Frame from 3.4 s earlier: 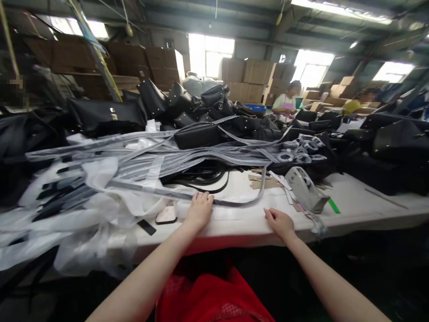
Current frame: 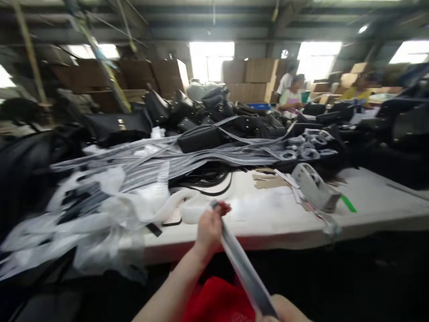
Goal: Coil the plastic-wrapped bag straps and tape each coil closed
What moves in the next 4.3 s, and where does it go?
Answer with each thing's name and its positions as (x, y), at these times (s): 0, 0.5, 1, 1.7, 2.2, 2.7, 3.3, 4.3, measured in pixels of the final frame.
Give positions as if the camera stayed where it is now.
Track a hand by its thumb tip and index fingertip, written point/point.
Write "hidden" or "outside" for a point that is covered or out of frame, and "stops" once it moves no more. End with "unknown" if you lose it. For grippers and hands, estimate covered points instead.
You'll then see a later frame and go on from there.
plastic-wrapped bag strap: (241, 261) (252, 278) (232, 259) (248, 273) (236, 240) (256, 257) (225, 243) (239, 253)
left hand: (220, 209)/(225, 207) (244, 268)/(251, 306) (241, 279)/(244, 268) (259, 289)/(258, 275) (222, 217)/(240, 233) (254, 262)/(248, 289) (209, 212)/(223, 213) (227, 229)/(239, 245)

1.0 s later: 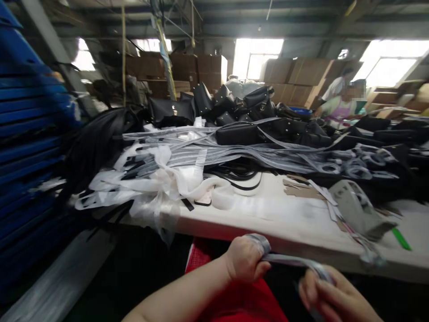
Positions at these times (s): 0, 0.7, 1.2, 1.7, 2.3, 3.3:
plastic-wrapped bag strap: (263, 249) (279, 266) (268, 234) (287, 256) (258, 233) (270, 246)
left hand: (274, 267)/(272, 261) (292, 282)/(286, 272) (261, 209)/(278, 228) (288, 257)/(276, 280) (248, 200)/(259, 206) (261, 222)/(270, 239)
right hand: (302, 280)/(299, 305) (304, 293)/outside (273, 275)/(268, 284) (306, 258)/(302, 259) (264, 286)/(260, 302) (273, 247)/(266, 249)

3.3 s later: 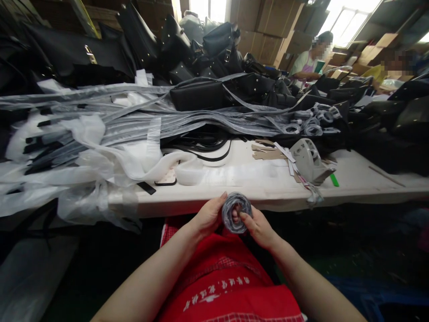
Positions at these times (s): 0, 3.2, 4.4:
plastic-wrapped bag strap: (237, 213) hidden (231, 248)
right hand: (239, 214)/(234, 215) (254, 143)/(253, 143) (261, 187)/(256, 184)

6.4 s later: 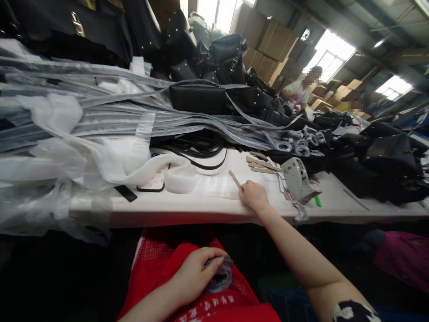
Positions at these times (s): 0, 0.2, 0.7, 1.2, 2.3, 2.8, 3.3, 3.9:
plastic-wrapped bag strap: (220, 276) (220, 275) (220, 277) (221, 278) (225, 288) (229, 291) (227, 284) (227, 286)
white paper strip: hidden (236, 176) (243, 172) (241, 280) (231, 273) (234, 266) (230, 264) (229, 269)
left hand: (223, 259)/(229, 258) (223, 260)/(228, 259) (223, 261)/(229, 259) (222, 253)/(227, 258) (227, 266)/(232, 268) (236, 283)/(235, 286) (229, 277)/(229, 278) (231, 282)/(225, 268)
right hand: (242, 188)/(243, 191) (244, 188)/(244, 188) (254, 182)/(254, 181) (247, 280)/(256, 283) (237, 278)/(239, 280) (229, 258)/(230, 275) (229, 262)/(225, 271) (229, 277)/(228, 276)

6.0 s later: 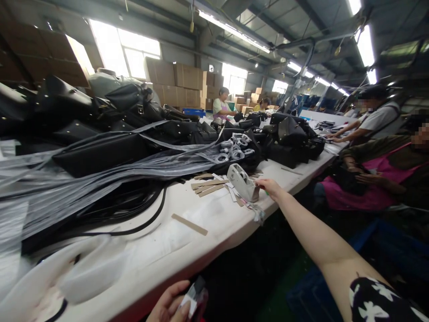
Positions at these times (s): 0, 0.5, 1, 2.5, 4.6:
plastic-wrapped bag strap: hidden (194, 311) (176, 320) (178, 315) hidden
white paper strip: hidden (188, 318) outside (175, 311) hidden
piece of clear tape: hidden (263, 200) (192, 286) hidden hidden
right hand: (254, 182)/(255, 185) (259, 197)/(263, 199) (199, 290)/(201, 289) outside (214, 271)/(209, 250)

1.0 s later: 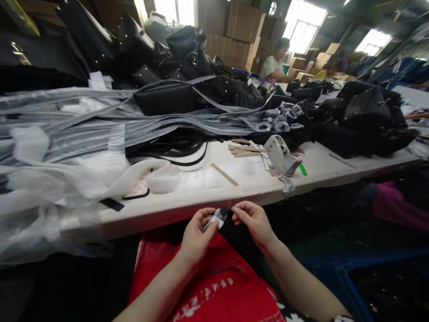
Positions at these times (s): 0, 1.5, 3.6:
white paper strip: (214, 223) (218, 214) hidden
left hand: (223, 221)/(217, 212) (219, 231)/(222, 219) unknown
right hand: (235, 210)/(234, 212) (214, 225)/(215, 227) (249, 202)/(245, 190)

